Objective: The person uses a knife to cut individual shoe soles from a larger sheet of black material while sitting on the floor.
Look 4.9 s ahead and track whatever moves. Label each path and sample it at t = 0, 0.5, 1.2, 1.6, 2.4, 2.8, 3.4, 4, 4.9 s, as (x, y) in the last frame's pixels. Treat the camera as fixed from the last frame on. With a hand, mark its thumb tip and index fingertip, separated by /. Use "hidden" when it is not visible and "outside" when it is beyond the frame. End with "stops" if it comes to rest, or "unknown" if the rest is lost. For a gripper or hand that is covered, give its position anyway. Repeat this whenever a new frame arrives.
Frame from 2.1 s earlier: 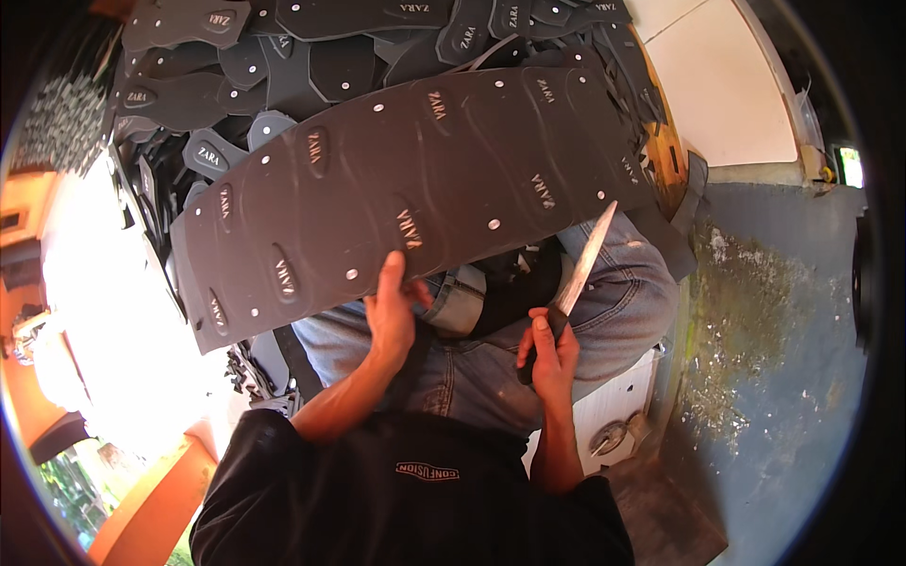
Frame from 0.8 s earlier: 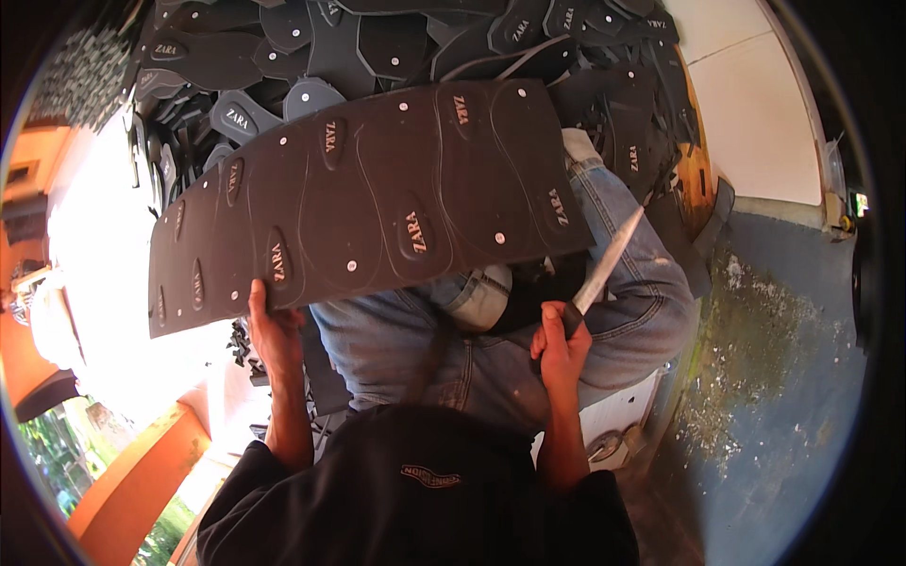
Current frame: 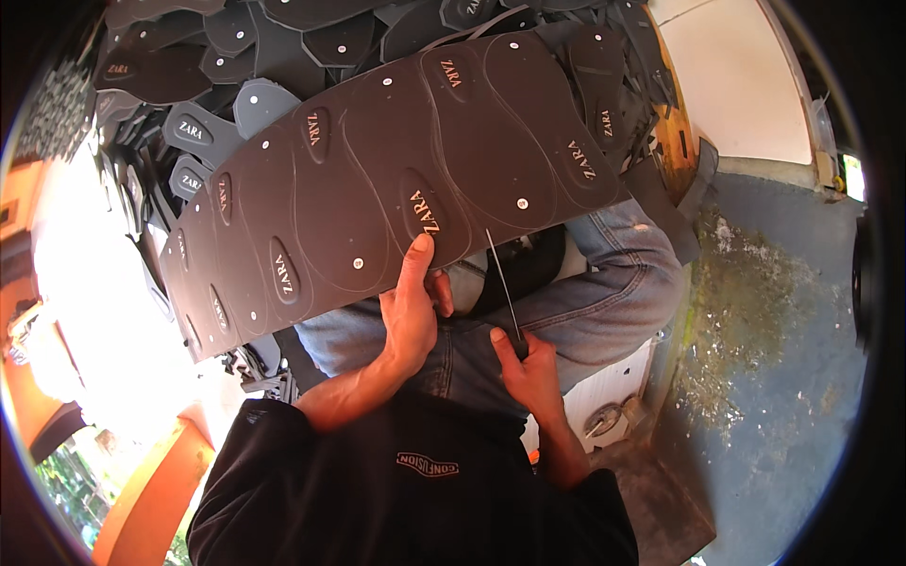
long knife with black handle: (507, 300) (518, 299) (532, 319) (527, 319) (521, 298) (509, 272) (491, 240) (475, 174) (459, 110)
large black sheet of ZARA soles: (375, 184) (377, 184) (396, 215) (394, 215) (394, 218) (393, 218) (390, 218) (383, 217) (377, 214)
left hand: (420, 238)/(433, 238) (427, 238)/(442, 247) (443, 258)/(449, 258) (447, 258)/(454, 261) (449, 263)/(453, 273) (448, 264)/(453, 284) (448, 264)/(453, 289) (453, 258)/(458, 295) (456, 259)/(463, 278)
right hand: (498, 334)/(504, 352) (500, 335)/(505, 356) (510, 349)/(514, 367) (510, 350)/(512, 365) (507, 334)/(513, 357) (504, 314)/(512, 334) (488, 291)/(496, 294) (457, 248)/(455, 238) (458, 191)/(462, 191)

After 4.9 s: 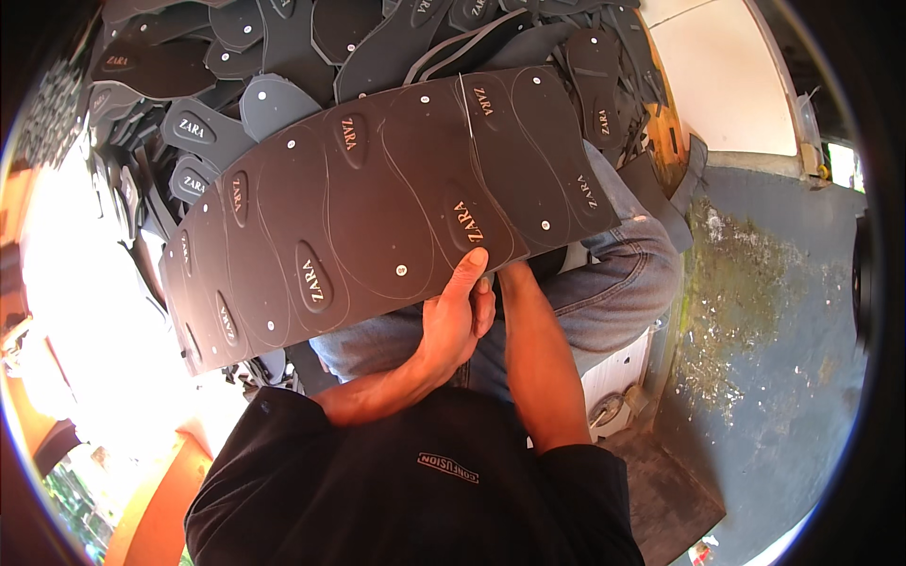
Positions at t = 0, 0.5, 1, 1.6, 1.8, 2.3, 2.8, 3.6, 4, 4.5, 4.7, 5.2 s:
long knife with black handle: (466, 108) (451, 87) (437, 59) (594, 239) (571, 251) (651, 295) (575, 315) (611, 316) (634, 308) (684, 348) (674, 370) (653, 327)
large black sheet of ZARA soles: (389, 209) (387, 207) (280, 243) (195, 232) stops
black ZARA shoe sole: hidden hidden (518, 154) (479, 162) (493, 166) (531, 180) (483, 244) (481, 236) (519, 228) (563, 253) (526, 279) (474, 240)
black ZARA shoe sole: hidden hidden (548, 146) (534, 140) (546, 141) (620, 160) (542, 217) (545, 204) (587, 199) (631, 221) (605, 237) (558, 193)
black scrap strip: hidden hidden hidden (417, 152) (417, 152) (417, 152) hidden hidden hidden (431, 116) (472, 83) (475, 86)
left hand: (476, 250)/(482, 269) (471, 250)/(475, 286) (370, 350)/(381, 346) (479, 226)/(466, 226) (499, 213)/(488, 214) (532, 258)/(521, 234) (486, 276)/(484, 261) (486, 277)/(486, 267) (526, 295)/(525, 277) (455, 145)/(420, 132) (481, 120)/(483, 113) (416, 230)/(451, 220)
right hand: (467, 186)/(469, 187) (475, 164)/(480, 169) (412, 132)/(426, 142) (554, 273)/(554, 287) (541, 283)/(543, 294) (597, 304)/(584, 313) (548, 356)/(550, 370) (569, 346)/(569, 372) (590, 309)/(580, 317) (644, 327)/(635, 320) (631, 347)/(619, 339) (589, 322)/(580, 318)

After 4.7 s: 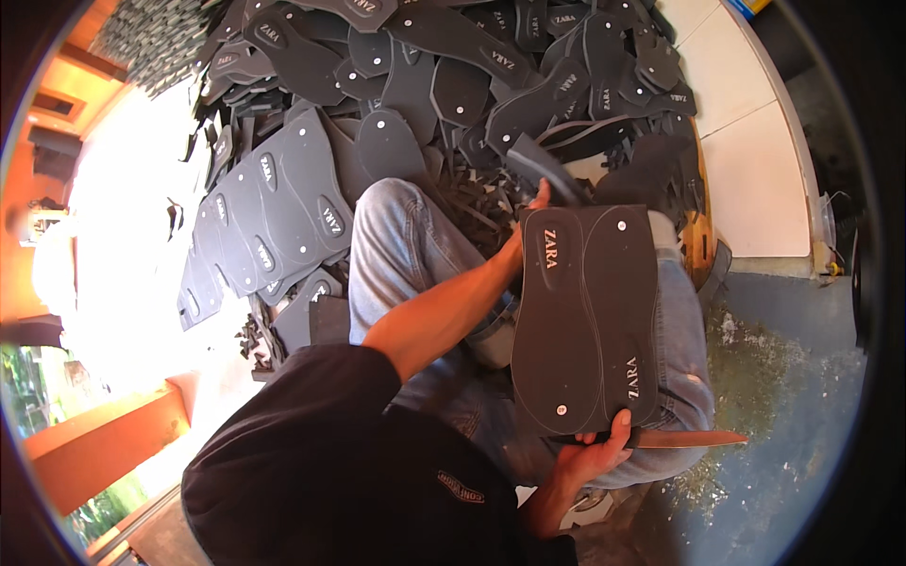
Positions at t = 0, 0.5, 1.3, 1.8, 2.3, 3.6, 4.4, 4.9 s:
long knife with black handle: (665, 439) (653, 394) (567, 410) (544, 403) (540, 391) (529, 342) (518, 299) (510, 278)
black ZARA shoe sole: (553, 328) (521, 282) (514, 296) (506, 287) (502, 280) (495, 271) (488, 270) (486, 270)
black ZARA shoe sole: (626, 308) (594, 262) (549, 273) (547, 264) (543, 261) (539, 265) stops
left hand: (547, 201)/(551, 197) (474, 271)/(503, 274) (500, 324)/(506, 318) (500, 311)/(503, 311) (498, 320)/(500, 316) (493, 323)/(495, 318) stops
right hand: (630, 411)/(621, 404) (597, 379)/(590, 377) (545, 431)/(539, 442) (527, 426)/(526, 437) (525, 414)/(523, 429) (522, 378)/(521, 382) (506, 356)/(515, 332) (503, 354)/(514, 322)

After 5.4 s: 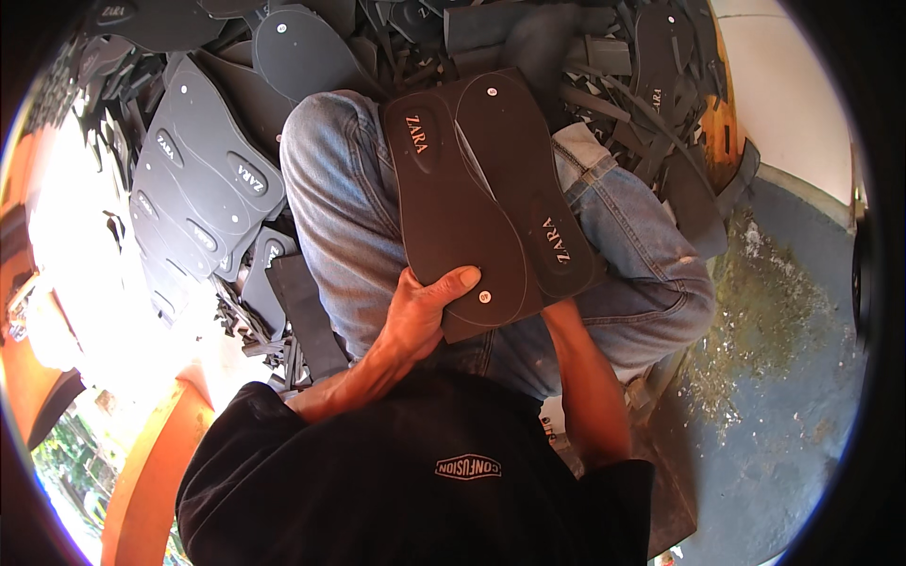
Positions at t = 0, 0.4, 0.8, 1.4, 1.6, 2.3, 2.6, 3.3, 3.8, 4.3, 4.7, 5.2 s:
long knife with black handle: (471, 153) (468, 145) (463, 132) (461, 115) (460, 107) (443, 69) (423, 71) (572, 227) (524, 280) (513, 228) (595, 144) (677, 265)
black ZARA shoe sole: (450, 219) (452, 217) (456, 218) (469, 214) (476, 214) (458, 235) (380, 286) (409, 172) (437, 325) (464, 336) (485, 334) (499, 193)
black ZARA shoe sole: (525, 173) (525, 173) (522, 174) (519, 164) (518, 164) (610, 144) stops
left hand: (471, 270)/(477, 253) (474, 271)/(481, 252) (480, 269)/(489, 254) (499, 259)/(514, 267) (508, 258)/(523, 266) (477, 294)/(491, 301) (373, 361)/(399, 330) (263, 144)/(301, 120) (430, 223)/(443, 227) (493, 261)/(492, 257) (496, 214)/(503, 224) (547, 232)/(548, 208)
right hand: (504, 259)/(518, 219) (515, 243)/(517, 210) (512, 228)/(510, 203) (507, 215)/(503, 202) (504, 214)/(499, 206) (444, 148)/(452, 167) (418, 114)/(421, 150) (519, 272)/(517, 284) (523, 305)/(541, 323) (529, 267)/(541, 278) (564, 214)/(559, 234) (608, 271)/(591, 294)

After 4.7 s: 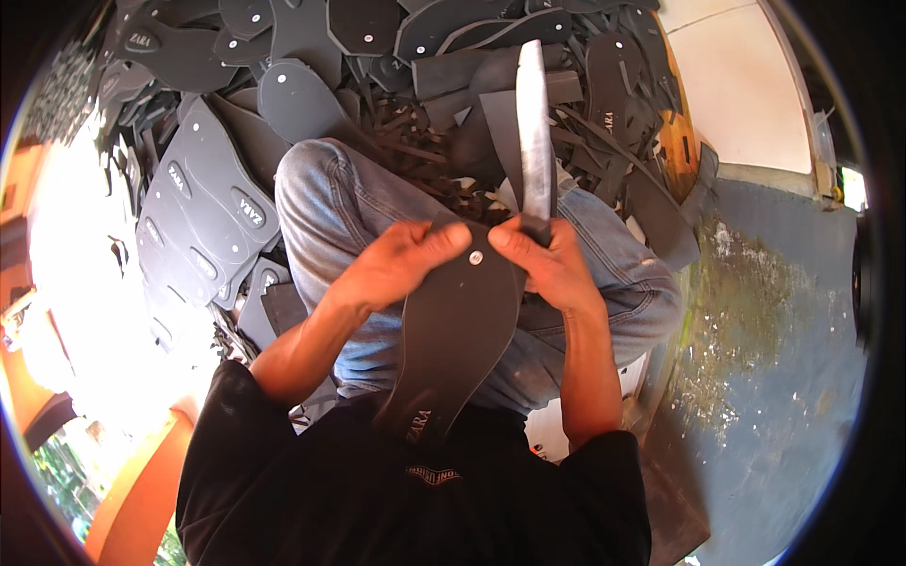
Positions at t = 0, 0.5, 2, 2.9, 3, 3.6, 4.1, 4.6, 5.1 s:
long knife with black handle: (535, 163) (631, 261) (500, 289) (548, 159) (576, 150) (574, 290) (547, 318) (578, 253) (582, 226)
black ZARA shoe sole: (453, 337) (469, 213) (417, 331) (453, 333) (458, 329) (457, 216) (464, 235) (427, 242) (461, 259)
left hand: (454, 229)/(466, 242) (500, 242)/(502, 224) (409, 236)/(424, 238) (478, 243)/(488, 246) (482, 234)/(493, 239) (511, 248)/(514, 234) (505, 278)/(506, 256) (485, 325)/(488, 299) (449, 370)/(462, 324)
right hand: (513, 224)/(513, 245) (564, 275)/(553, 300) (491, 311)/(506, 341) (518, 222)/(516, 232) (521, 212)/(520, 222) (554, 309)/(559, 339) (544, 342)/(548, 361) (538, 285)/(523, 305) (513, 268)/(511, 277)

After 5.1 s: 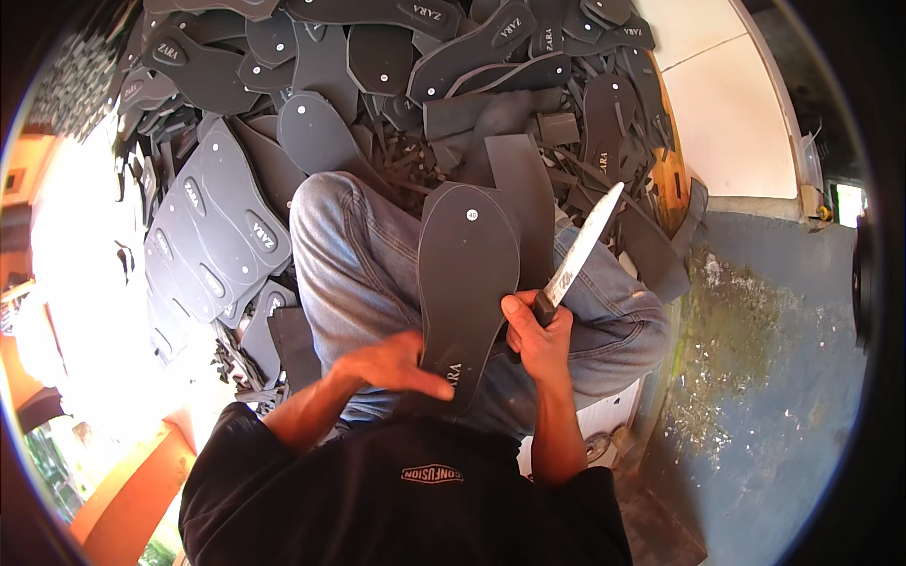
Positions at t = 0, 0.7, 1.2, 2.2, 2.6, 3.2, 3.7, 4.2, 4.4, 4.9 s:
long knife with black handle: (573, 262) (499, 340) (500, 336) (534, 209) (533, 164) (525, 244) (486, 307) (457, 261) (464, 258) (534, 200)
black ZARA shoe sole: (464, 290) (427, 346) (436, 355) (419, 241) outside outside hidden hidden hidden hidden
black ZARA shoe sole: (524, 198) (524, 198) (524, 198) (524, 198) (524, 202) (444, 278) (422, 349) (435, 364) (430, 358) (454, 346)
left hand: (447, 395)/(460, 352) (428, 276)/(437, 280) (444, 303)/(448, 301) (311, 214)/(350, 199) (424, 218)/(434, 206) (424, 258)/(429, 236) (435, 259)/(434, 269) (461, 288)/(450, 295) (456, 279)/(449, 287) (467, 249)/(471, 260)
right hand: (510, 301)/(507, 309) (503, 355)/(521, 377) (499, 353)/(508, 357) (482, 293)/(491, 291) (539, 214)/(553, 222) (471, 295)/(471, 290) (490, 335)/(508, 352) (482, 301)/(488, 299) (481, 302)/(482, 299) (502, 261)/(501, 276)

